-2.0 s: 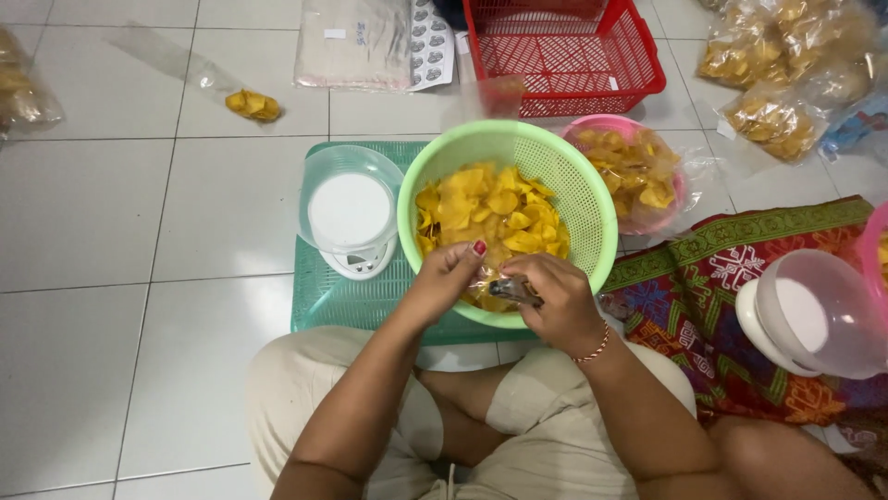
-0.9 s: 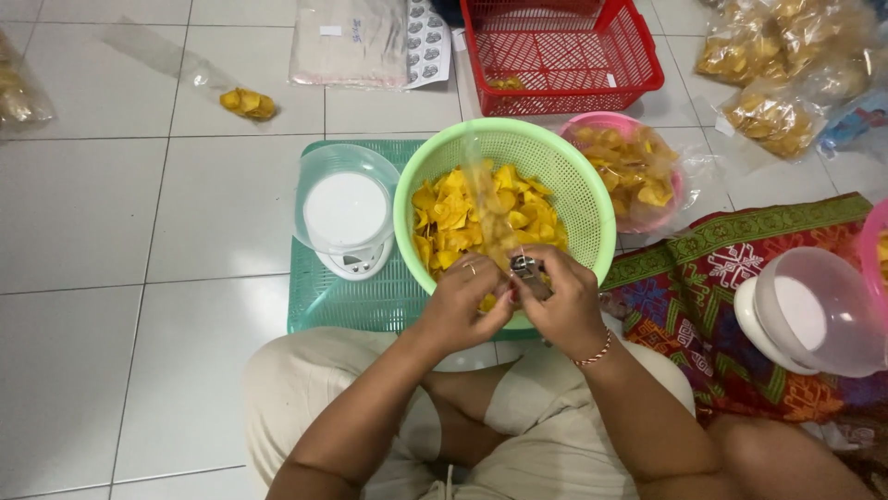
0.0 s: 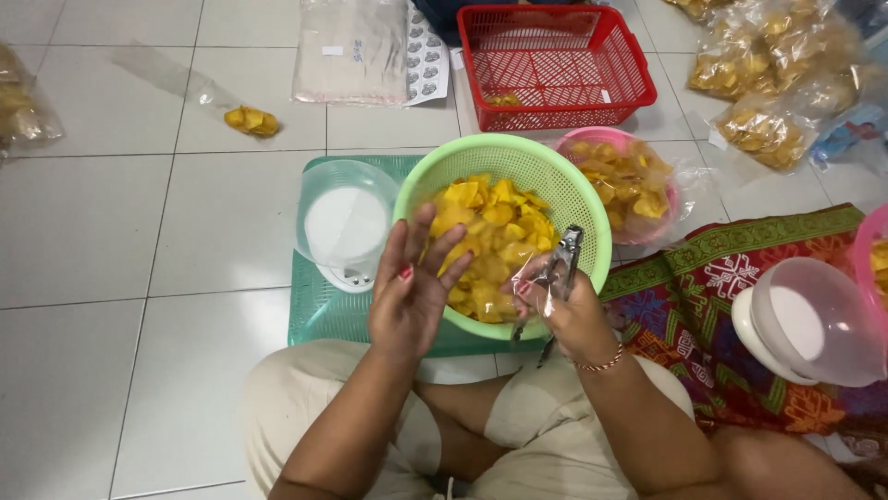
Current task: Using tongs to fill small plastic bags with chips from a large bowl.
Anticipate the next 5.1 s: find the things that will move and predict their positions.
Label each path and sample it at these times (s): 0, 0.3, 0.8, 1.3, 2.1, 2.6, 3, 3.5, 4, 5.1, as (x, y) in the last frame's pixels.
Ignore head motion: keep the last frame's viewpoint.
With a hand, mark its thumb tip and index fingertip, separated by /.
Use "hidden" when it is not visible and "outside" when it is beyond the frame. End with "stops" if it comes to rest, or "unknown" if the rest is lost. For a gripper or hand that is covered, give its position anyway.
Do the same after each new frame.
metal tongs: (558, 278) (552, 279) (563, 265) (549, 298) (523, 316) (523, 316) (601, 255) (555, 246) (559, 270) (606, 229)
small clear plastic bag: (451, 264) (405, 273) (448, 291) (438, 314) (392, 267) (402, 257) (371, 246) (363, 245) (363, 239) (358, 239)
left hand: (413, 272)/(398, 222) (416, 276)/(396, 221) (431, 296)/(424, 256) (456, 309)/(442, 270) (428, 307)/(390, 223) (452, 275)/(422, 219) (373, 235)/(387, 206) (352, 233)/(367, 210) stops
right hand: (524, 285)/(522, 277) (517, 279)/(518, 273) (517, 268)/(553, 266) (534, 319)/(497, 277) (514, 330)/(464, 278) (515, 330)/(472, 280) (647, 222)/(595, 219) (537, 235)/(563, 215) (527, 319)/(533, 239) (573, 226)/(593, 215)

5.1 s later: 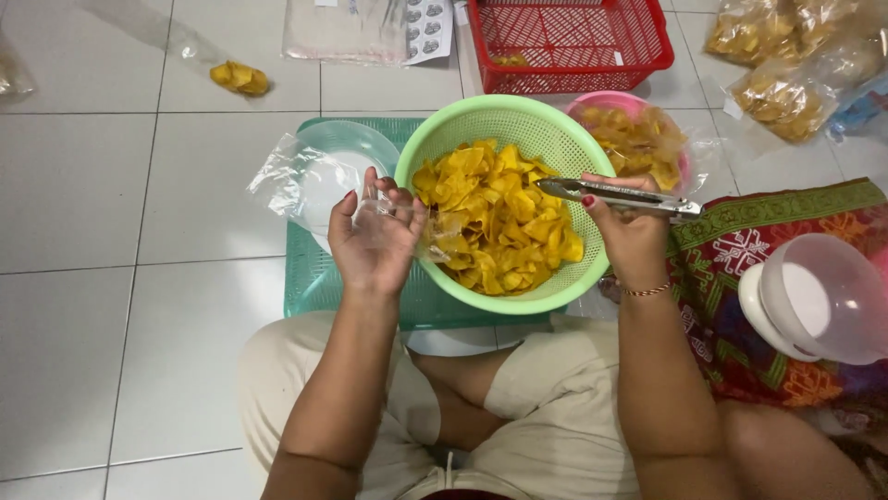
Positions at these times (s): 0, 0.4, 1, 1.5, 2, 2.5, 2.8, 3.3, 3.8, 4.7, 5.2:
metal tongs: (620, 199) (567, 209) (604, 192) (564, 231) (568, 229) (632, 208) (597, 263) (505, 303) (519, 284) (617, 274) (602, 277)
small clear plastic bag: (358, 204) (363, 201) (361, 200) (361, 200) (360, 199) (366, 201) (379, 213) (427, 222) (448, 227) (396, 214) (420, 220)
left hand: (349, 196)/(368, 172) (355, 195)/(376, 171) (357, 195)/(377, 170) (355, 193)/(375, 169) (354, 192)/(375, 168) (365, 192)/(381, 170) (375, 191)/(391, 171) (422, 209)/(439, 186) (480, 246)/(497, 240) (351, 187)/(362, 180) (373, 189)/(390, 184)
right hand: (585, 194)/(607, 183) (530, 224)/(544, 187) (574, 195)/(587, 190) (533, 253)/(542, 210) (532, 246)/(545, 209) (594, 209)/(616, 191) (557, 278)/(578, 246) (474, 298)/(490, 286) (488, 276)/(499, 261) (572, 288)/(614, 251) (559, 278)/(585, 257)

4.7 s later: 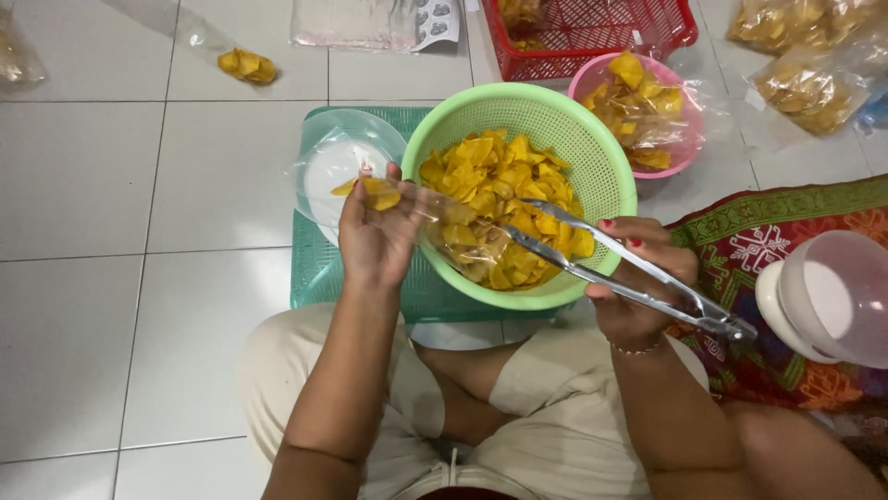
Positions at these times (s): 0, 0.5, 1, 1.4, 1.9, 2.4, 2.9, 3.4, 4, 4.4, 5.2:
metal tongs: (631, 274) (614, 277) (560, 210) (608, 192) (543, 213) (619, 186) (588, 185) (606, 190) (641, 188) (651, 188) (655, 207)
small clear plastic bag: (402, 208) (426, 215) (376, 203) (370, 201) (372, 202) (371, 202) (379, 203) (378, 203) (378, 203) (374, 204) (391, 207)
left hand: (357, 180)/(368, 174) (380, 183)/(396, 177) (327, 175)/(339, 168) (320, 176)/(334, 170) (325, 178)/(336, 171) (327, 179)/(339, 171) (339, 178)/(351, 170) (338, 179)/(349, 173) (339, 180)/(352, 172) (336, 181)/(348, 174) (345, 181)/(352, 169)
right hand: (583, 288)/(628, 250) (570, 277)/(597, 255) (516, 232)/(544, 183) (567, 199)/(602, 163) (508, 228)/(524, 190) (590, 188)/(607, 177) (555, 196)/(579, 162) (574, 199)/(583, 183) (607, 186)/(619, 174) (615, 186)/(629, 172) (616, 200)/(631, 188)

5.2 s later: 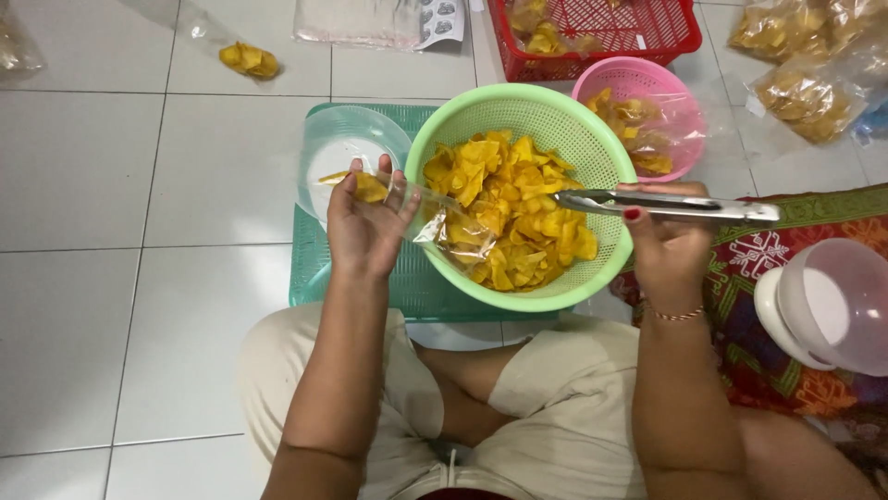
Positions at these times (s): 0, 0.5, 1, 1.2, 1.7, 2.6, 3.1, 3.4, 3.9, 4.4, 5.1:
metal tongs: (663, 207) (608, 275) (534, 293) (532, 296) (536, 286) (636, 195) (575, 201) (619, 181) (650, 188) (659, 191) (659, 191)
small clear plastic bag: (395, 203) (422, 210) (453, 223) (452, 221) (431, 209) (371, 193) (389, 197) (385, 197) (383, 197) (386, 198) (398, 201)
left hand: (350, 176)/(357, 164) (383, 178)/(395, 165) (424, 191)/(443, 183) (420, 189)/(441, 179) (407, 182)/(421, 172) (329, 169)/(337, 167) (349, 173)/(357, 169) (343, 173)/(352, 168) (341, 173)/(349, 164) (344, 174)/(352, 164) (356, 176)/(364, 169)
right hand: (624, 200)/(639, 188) (580, 295)/(600, 264) (503, 296)/(520, 280) (500, 299)/(520, 278) (503, 291)/(523, 269) (606, 190)/(639, 171) (542, 217)/(563, 177) (591, 191)/(618, 160) (614, 190)/(638, 180) (624, 191)/(639, 185) (635, 193)/(647, 195)

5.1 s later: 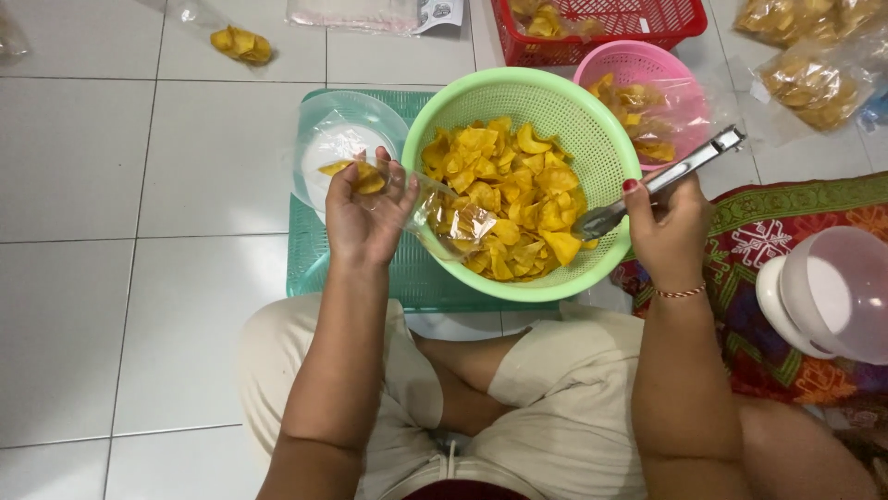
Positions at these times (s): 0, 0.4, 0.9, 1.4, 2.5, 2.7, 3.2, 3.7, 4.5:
metal tongs: (660, 182) (645, 178) (692, 170) (657, 193) (605, 283) (661, 268) (600, 292) (551, 311) (567, 302)
small clear plastic bag: (395, 192) (397, 192) (396, 193) (400, 194) (422, 201) (409, 198) (432, 205) (459, 212) (421, 204)
left hand: (352, 167)/(360, 160) (353, 168)/(361, 159) (355, 169)/(359, 153) (359, 171)/(364, 154) (389, 172)/(412, 150) (382, 174)/(374, 157) (394, 178)/(380, 160) (433, 195)/(461, 178) (388, 177)/(406, 165)
right hand: (636, 184)/(648, 185) (614, 176)/(629, 175) (655, 174)/(670, 154) (634, 211)/(628, 184) (561, 288)/(582, 263) (621, 273)/(640, 246) (549, 291)/(572, 272) (513, 304)/(534, 287) (524, 309)/(547, 283)

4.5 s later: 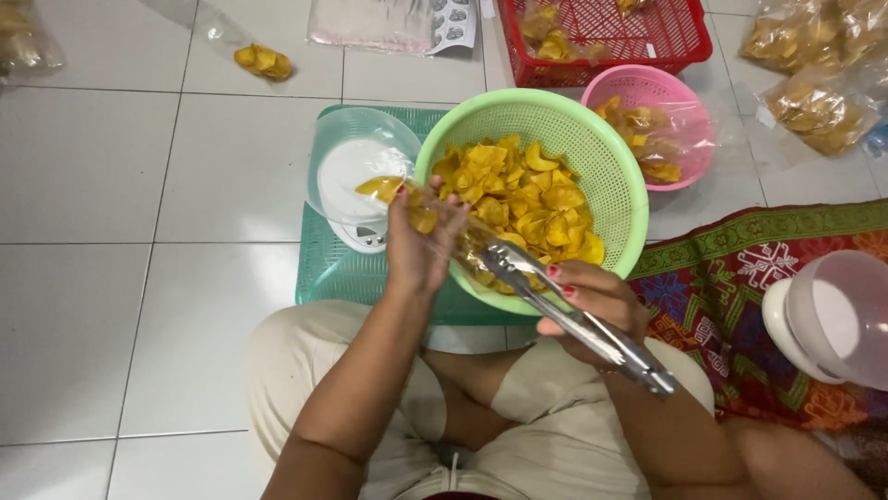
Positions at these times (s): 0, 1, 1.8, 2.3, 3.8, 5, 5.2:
metal tongs: (576, 315) (616, 267) (591, 341) (661, 197) (711, 237) (527, 295) (534, 304)
small clear plastic bag: (433, 215) (462, 235) (440, 223) (430, 214) (423, 207) (448, 218) (437, 215)
left hand: (402, 188)/(420, 178) (425, 189)/(445, 194) (397, 184)/(415, 176) (383, 176)/(399, 171) (369, 185)/(371, 176) (434, 200)/(453, 192) (412, 187)/(432, 181)
right hand: (533, 321)/(557, 296) (577, 280)/(602, 248) (547, 344)/(567, 326) (633, 193)/(660, 179) (699, 244)/(720, 217) (507, 301)/(518, 284) (511, 306)/(523, 287)

